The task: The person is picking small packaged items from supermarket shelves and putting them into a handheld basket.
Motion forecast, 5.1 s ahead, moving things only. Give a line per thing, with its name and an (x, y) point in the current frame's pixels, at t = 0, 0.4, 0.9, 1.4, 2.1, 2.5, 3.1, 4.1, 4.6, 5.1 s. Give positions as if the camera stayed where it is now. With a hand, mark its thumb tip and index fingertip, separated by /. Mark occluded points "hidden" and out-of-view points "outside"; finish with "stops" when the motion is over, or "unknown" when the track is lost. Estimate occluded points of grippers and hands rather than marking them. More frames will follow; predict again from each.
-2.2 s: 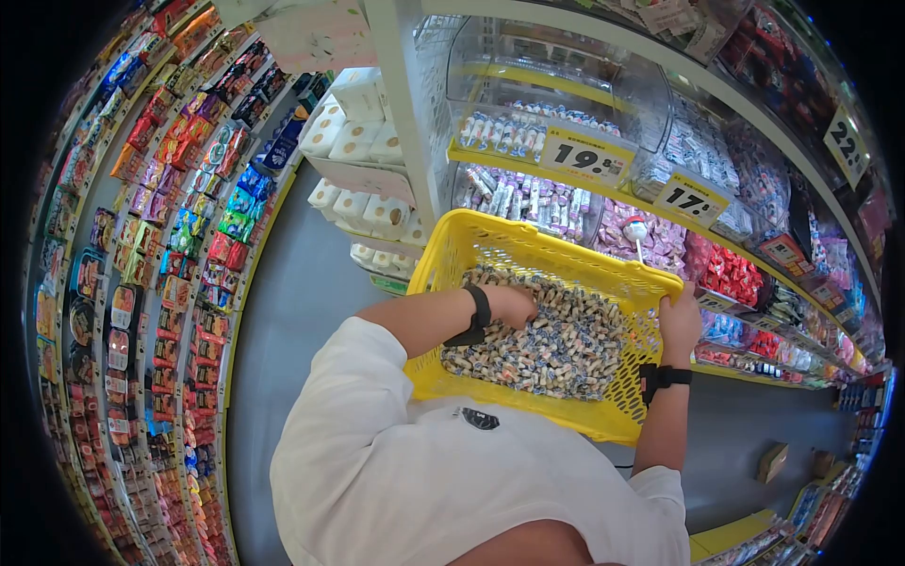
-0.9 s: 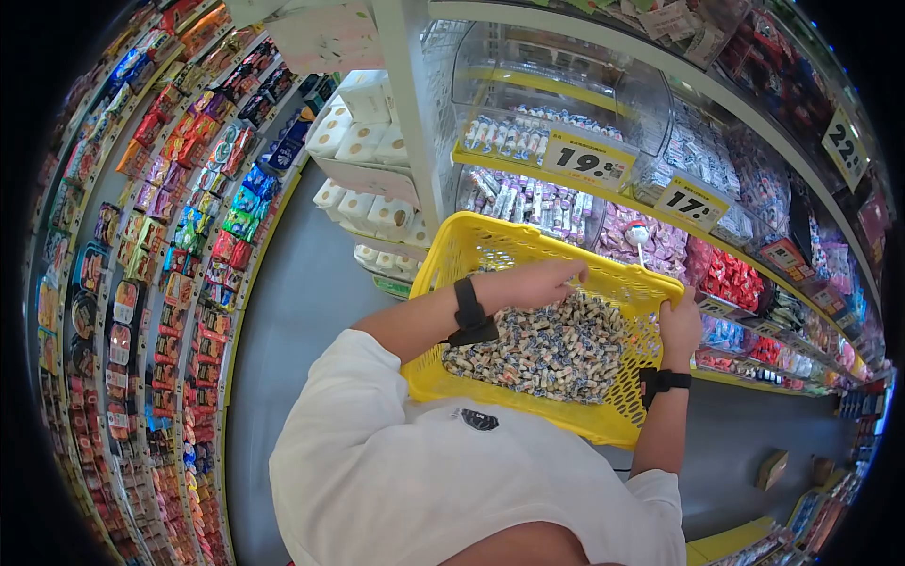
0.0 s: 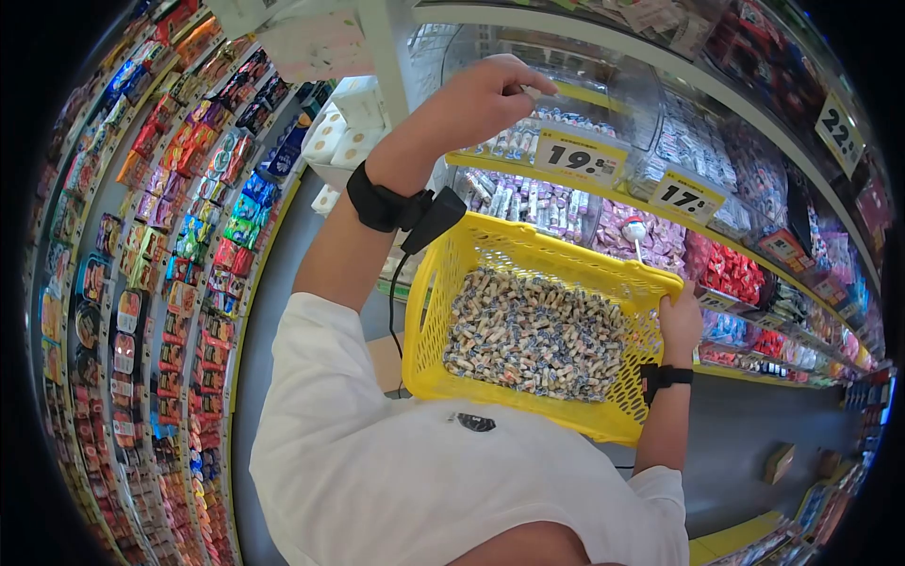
small blue-and-white wrapped candy: (533, 92) (516, 73) hidden hidden hidden hidden hidden hidden hidden hidden
left hand: (528, 105)/(548, 94) (522, 88)/(528, 85) (528, 97)/(507, 96) (531, 103)/(512, 103) (525, 106)/(508, 104) (527, 100)/(509, 100) (597, 158)/(575, 152) (529, 324)/(539, 311) (512, 330)/(515, 327) (518, 322)/(515, 322)

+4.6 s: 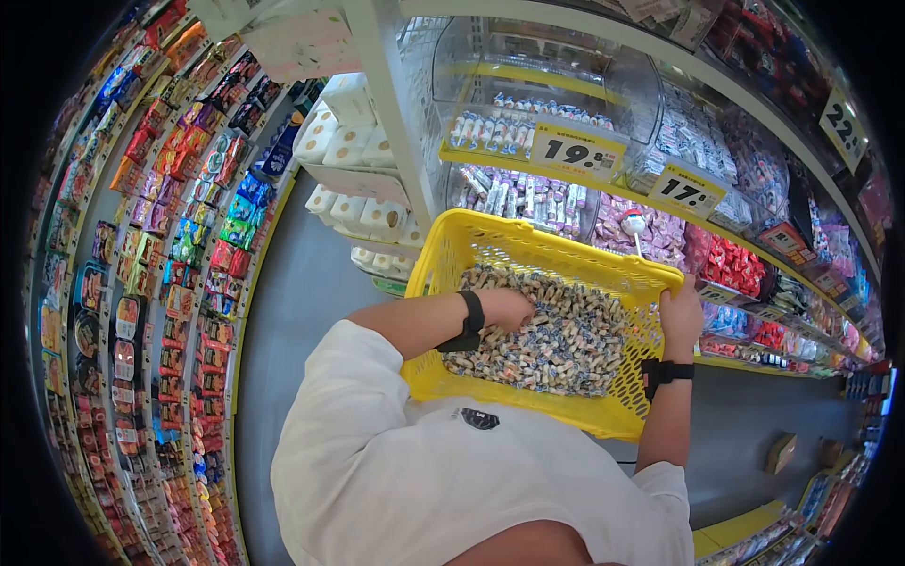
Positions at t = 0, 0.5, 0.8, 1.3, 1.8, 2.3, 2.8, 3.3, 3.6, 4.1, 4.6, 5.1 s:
small blue-and-white wrapped candy: hidden hidden (538, 308) (570, 263) (544, 139) (525, 73) hidden hidden hidden hidden hidden hidden
left hand: (511, 327)/(514, 323) (517, 319)/(513, 319) (530, 316)/(530, 314) (563, 272)/(571, 267) (554, 154)/(558, 140) (530, 70)/(513, 79) (536, 97)/(504, 95) (529, 101)/(502, 96) (526, 92)/(505, 87) (602, 152)/(587, 144) (558, 296)/(551, 293) (523, 311)/(532, 302)

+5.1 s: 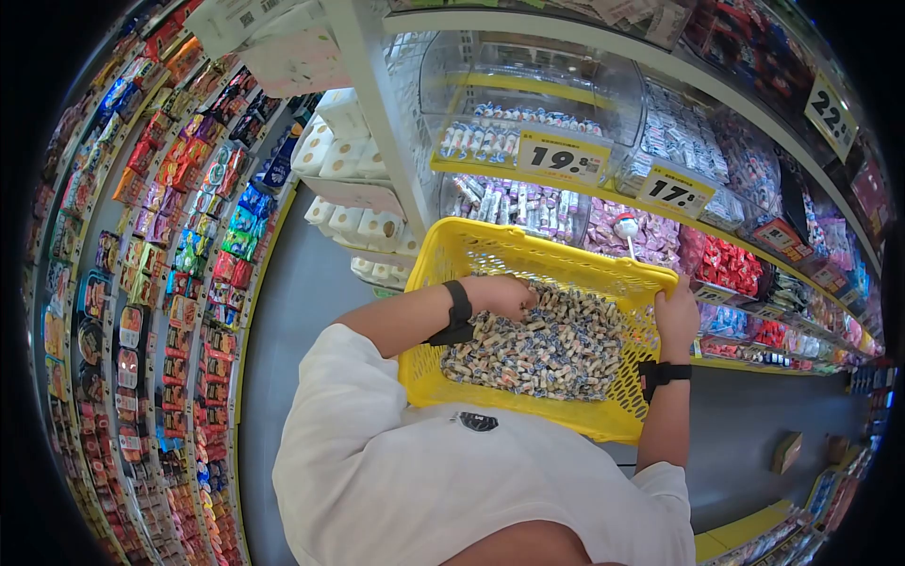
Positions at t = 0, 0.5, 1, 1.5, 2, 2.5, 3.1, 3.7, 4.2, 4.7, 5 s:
small blue-and-white wrapped candy: hidden hidden hidden (534, 302) (545, 290) (544, 234) (495, 90) (486, 74) hidden hidden hidden
left hand: (518, 317)/(528, 308) (503, 329)/(513, 317) (505, 318)/(505, 315) (523, 310)/(530, 305) (538, 291)/(545, 287) (549, 234)/(558, 231) (522, 97)/(521, 89) (481, 84)/(496, 77) (476, 97)/(477, 98) (483, 103)/(480, 101) (488, 101)/(488, 99)

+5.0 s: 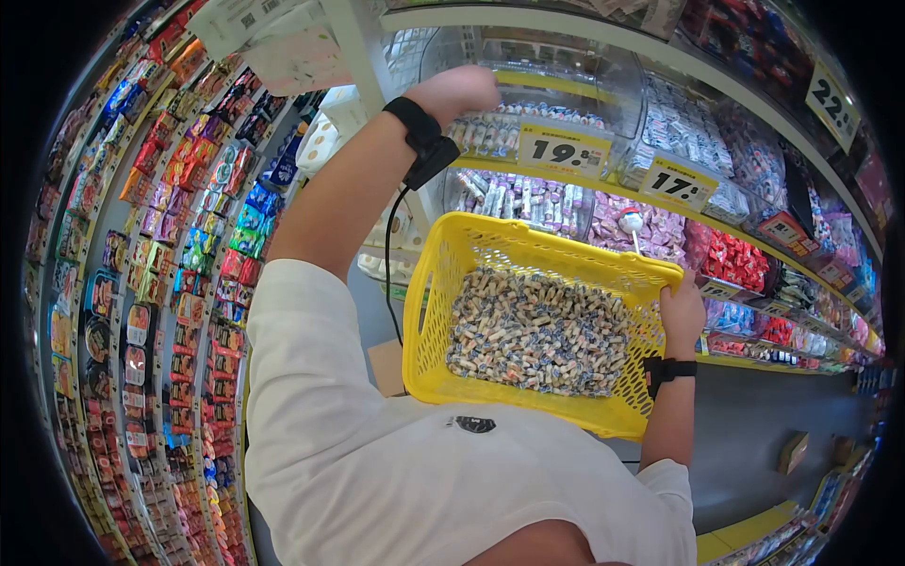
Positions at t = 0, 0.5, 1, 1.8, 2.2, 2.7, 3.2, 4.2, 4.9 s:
left hand: (490, 97)/(490, 95) (483, 111)/(491, 107) (485, 111)/(489, 104) (498, 108)/(491, 102) (498, 107)/(490, 102) (499, 92)/(490, 93) (561, 111)/(555, 107) (550, 307)/(547, 303) (518, 335)/(525, 321)

